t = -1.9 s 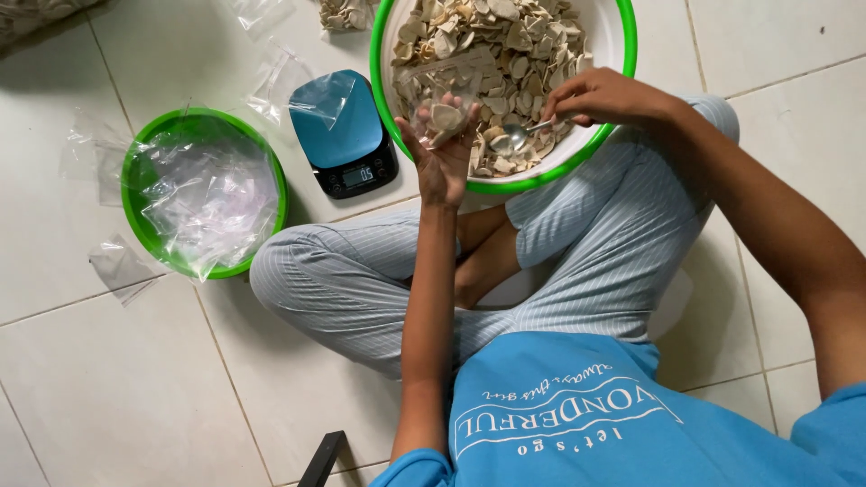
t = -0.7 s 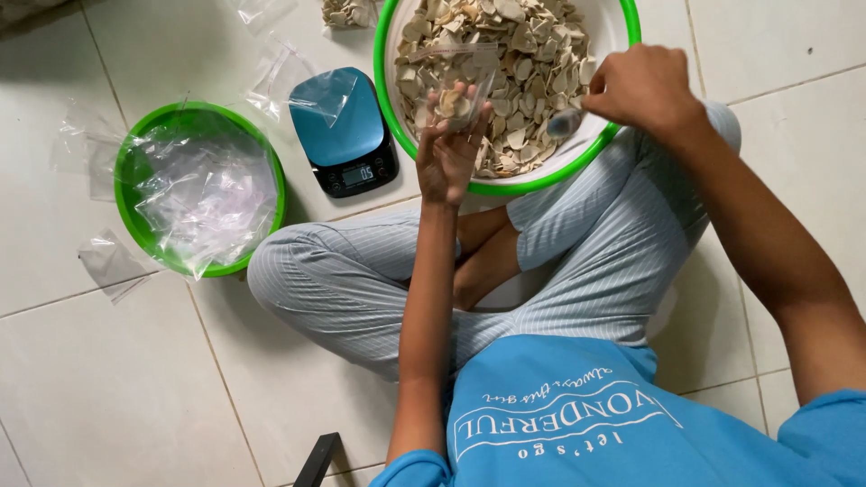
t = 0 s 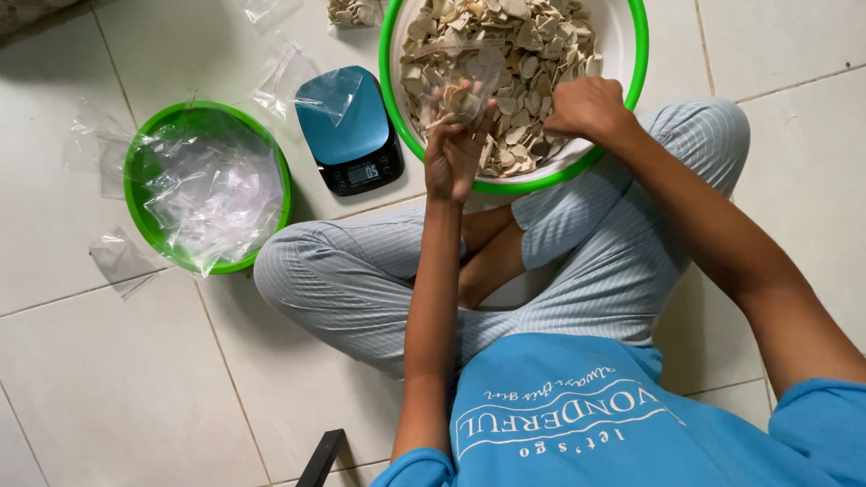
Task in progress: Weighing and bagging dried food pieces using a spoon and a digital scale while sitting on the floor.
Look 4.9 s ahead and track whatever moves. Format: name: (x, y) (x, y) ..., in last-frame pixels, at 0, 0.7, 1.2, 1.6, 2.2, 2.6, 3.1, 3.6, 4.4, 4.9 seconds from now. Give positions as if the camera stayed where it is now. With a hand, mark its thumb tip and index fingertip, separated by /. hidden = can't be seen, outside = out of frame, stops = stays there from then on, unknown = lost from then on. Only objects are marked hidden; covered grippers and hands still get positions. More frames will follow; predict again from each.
metal spoon: (551, 126) (527, 138) (531, 136) (542, 26) (515, 34) (512, 45) (518, 47) (545, 23) (590, 72) (568, 115)
left hand: (459, 123)/(441, 91) (453, 124)/(434, 91) (453, 126)/(437, 93) (458, 122)/(443, 91) (458, 116)/(450, 76) (451, 104)/(466, 83) (458, 115)/(466, 97) (468, 116)/(461, 94) (464, 112)/(460, 94) (458, 101)/(454, 79)
right hand: (555, 123)/(572, 127) (528, 137)/(529, 138) (539, 126)/(539, 138) (559, 50)/(553, 55) (536, 37)/(533, 31) (539, 50)/(526, 42) (538, 50)/(536, 36) outside/(578, 9) (613, 13)/(596, 61) (562, 64)/(566, 116)

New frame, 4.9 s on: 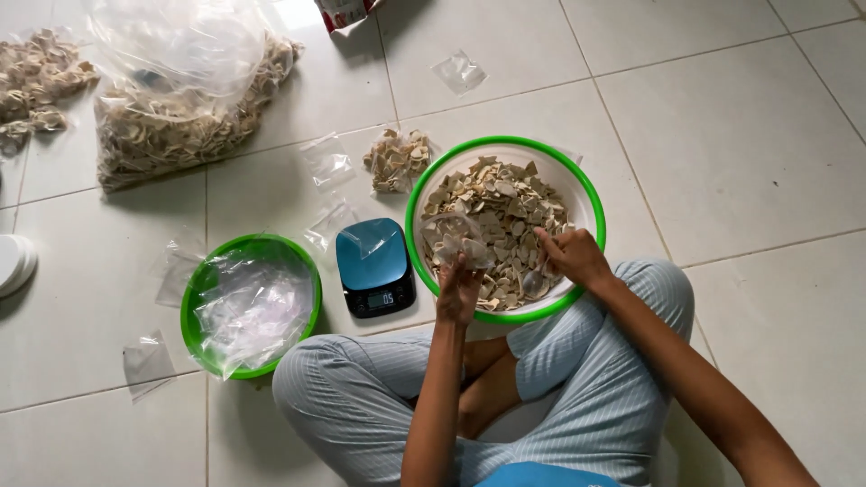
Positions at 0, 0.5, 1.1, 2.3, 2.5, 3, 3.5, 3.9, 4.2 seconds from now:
metal spoon: (544, 268) (527, 275) (534, 269) (549, 221) (538, 199) (505, 214) (552, 247) (537, 266) (533, 271)
small clear bag of dried pieces: (457, 243) (462, 241) (458, 242) (469, 244) (475, 247) (482, 237) (477, 245) stops
left hand: (461, 252)/(458, 237) (465, 251)/(463, 239) (464, 252)/(460, 240) (468, 258)/(465, 246) (476, 263)/(475, 251) (479, 260)/(479, 248) (470, 251)/(473, 245) (464, 250)/(471, 238) (462, 250)/(470, 237)
right hand: (536, 233)/(543, 269) (522, 254)/(533, 282) (523, 241)/(531, 277) (564, 176)/(548, 217) (556, 146)/(536, 194) (511, 203)/(503, 210) (561, 204)/(557, 241) (525, 251)/(529, 278) (521, 248)/(520, 275)

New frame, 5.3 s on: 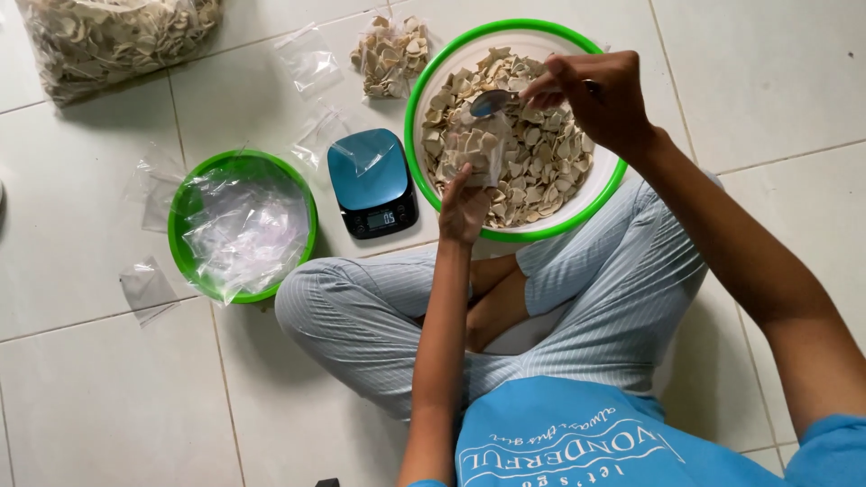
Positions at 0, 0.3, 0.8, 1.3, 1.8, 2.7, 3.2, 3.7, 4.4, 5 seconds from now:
metal spoon: (518, 97) (560, 94) (560, 123) (551, 132) (550, 131) (542, 141) (543, 142) (541, 141) (530, 158) (494, 157)
small clear bag of dried pieces: (475, 149) (455, 152) (363, 142) (372, 155) (318, 118) (363, 157) (363, 169) stops
empty clear plastic bag: (363, 152) (363, 152) (350, 147) (339, 143) (330, 140) (332, 119) stops
left hand: (468, 168)/(470, 150) (444, 168)/(448, 143) (366, 159)/(344, 150) (374, 163)/(366, 142) (326, 119)/(308, 108) (345, 146)/(357, 138) (350, 158)/(359, 152) (331, 153)/(327, 129) (311, 140)/(306, 115) (291, 136)/(290, 112)
right hand: (555, 68)/(530, 88) (624, 57)/(575, 90) (610, 84)/(570, 118) (594, 90)/(559, 126) (591, 89)/(557, 124) (581, 96)/(552, 133) (579, 97)/(552, 134) (580, 96)/(552, 133) (552, 116)/(541, 148) (521, 116)/(508, 150)

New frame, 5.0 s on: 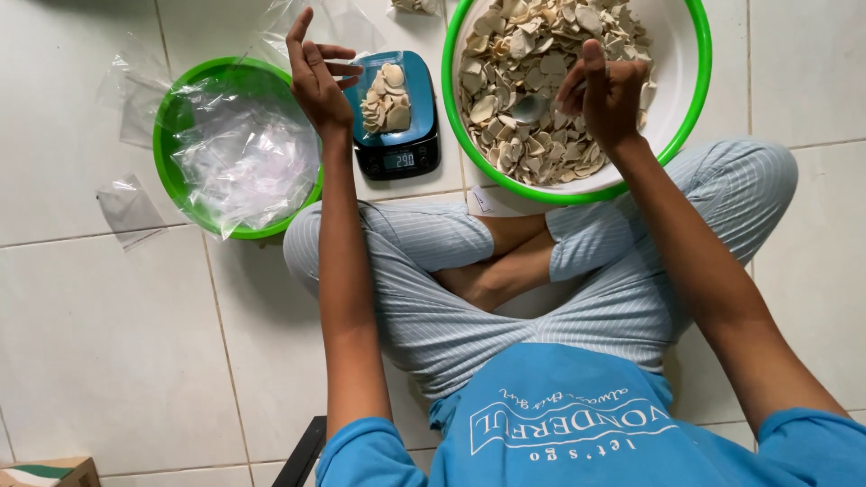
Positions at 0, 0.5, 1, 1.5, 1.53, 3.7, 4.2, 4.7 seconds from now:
metal spoon: (548, 100) (570, 95) (555, 95) (583, 55) (582, 52) hidden (514, 22) (575, 39)
small clear bag of dried pieces: (384, 97) (384, 97) (384, 97) (384, 97) (384, 97) (384, 97) (384, 97) (395, 80)
left hand: (307, 44)/(307, 11) (297, 41)/(298, 8) (292, 41)/(292, 8) (274, 36)/(274, 2) (273, 36)/(273, 1) (247, 32)/(247, 2) (250, 31)/(251, 2) (400, 57)/(383, 25)
right hand: (596, 52)/(564, 94) (643, 46)/(590, 91) (617, 57)/(573, 86) outside/(606, 44) outside/(605, 37) unknown

